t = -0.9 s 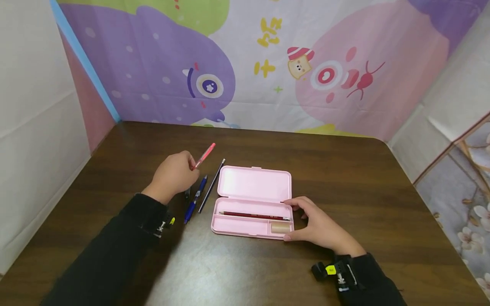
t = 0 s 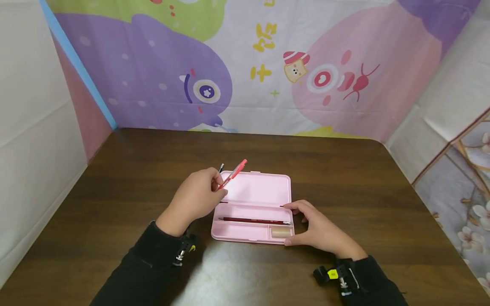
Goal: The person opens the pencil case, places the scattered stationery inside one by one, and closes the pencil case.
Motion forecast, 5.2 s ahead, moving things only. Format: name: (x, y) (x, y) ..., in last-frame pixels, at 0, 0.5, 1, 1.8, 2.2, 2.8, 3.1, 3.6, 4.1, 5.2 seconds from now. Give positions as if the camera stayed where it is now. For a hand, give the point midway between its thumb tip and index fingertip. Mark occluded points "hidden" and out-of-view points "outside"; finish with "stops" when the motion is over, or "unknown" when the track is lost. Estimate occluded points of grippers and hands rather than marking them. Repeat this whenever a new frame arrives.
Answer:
red pen: (226, 182) (240, 190) (248, 203) (250, 214) (248, 215) stops
left hand: (222, 188) (233, 194) (241, 204) (240, 212) (241, 213) (241, 213) (241, 213) (239, 213) (238, 213) (194, 183)

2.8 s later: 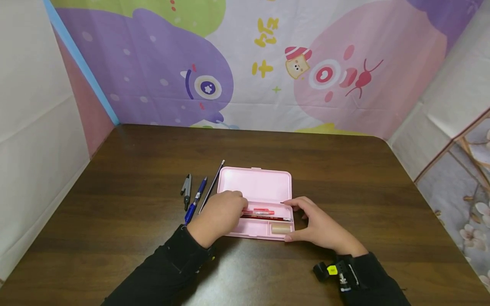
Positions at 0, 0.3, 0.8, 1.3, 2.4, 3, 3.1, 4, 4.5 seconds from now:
left hand: (242, 209) (242, 210) (240, 209) (239, 209) (195, 180) (185, 184) (185, 185) (179, 185) (180, 186)

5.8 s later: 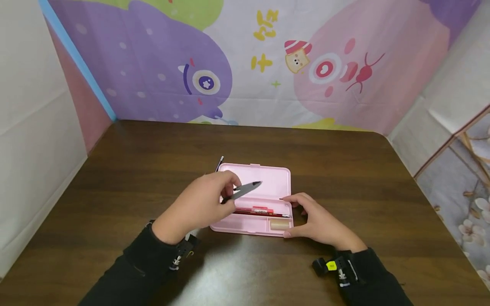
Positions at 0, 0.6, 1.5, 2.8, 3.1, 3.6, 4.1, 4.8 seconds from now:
gray drawing compass: (240, 191) (246, 205) (246, 219) (246, 224) (241, 224) stops
left hand: (233, 192) (236, 200) (240, 213) (238, 216) (231, 210) (201, 184) (193, 191) (193, 199)

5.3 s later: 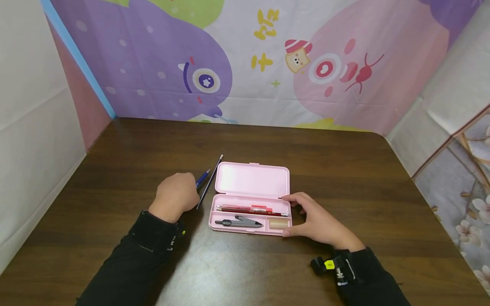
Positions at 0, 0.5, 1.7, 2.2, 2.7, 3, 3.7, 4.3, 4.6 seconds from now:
blue pen: (194, 187) (201, 181) (242, 189) (246, 198) (246, 203) stops
left hand: (192, 194) (199, 181) (233, 187) (238, 198) (239, 202) (240, 202) (225, 186) (202, 167) (204, 177)

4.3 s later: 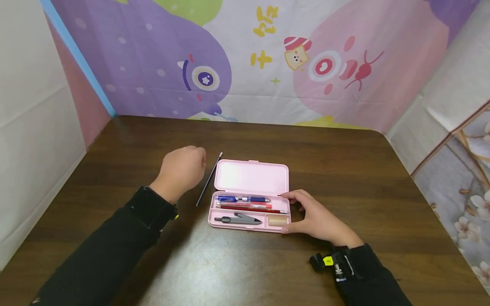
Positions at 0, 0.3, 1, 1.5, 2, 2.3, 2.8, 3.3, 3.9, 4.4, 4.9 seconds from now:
dark pencil with white eraser: (209, 179) (209, 179) (209, 176) (205, 171) (213, 168) (221, 172) (238, 181) (245, 194) (249, 208) stops
left hand: (201, 165) (204, 175) (204, 186) (199, 179) (208, 175) (213, 180) (222, 188) (227, 192) (236, 199) (234, 199) (226, 191)

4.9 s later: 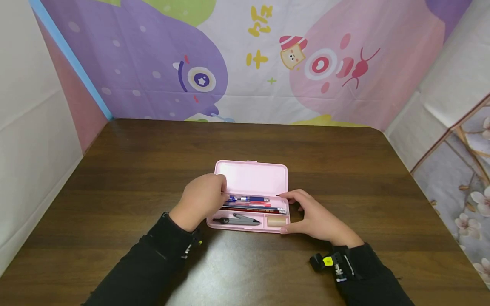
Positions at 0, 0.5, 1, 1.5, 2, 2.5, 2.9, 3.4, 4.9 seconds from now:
pink pencil case: (250, 197) (250, 197) (249, 197) (249, 197) (248, 199) (249, 200) (249, 202) (250, 207) (252, 212)
left hand: (224, 193) (218, 170) (219, 167) (219, 160) (222, 162) (224, 164) (229, 171) (237, 183) (244, 208)

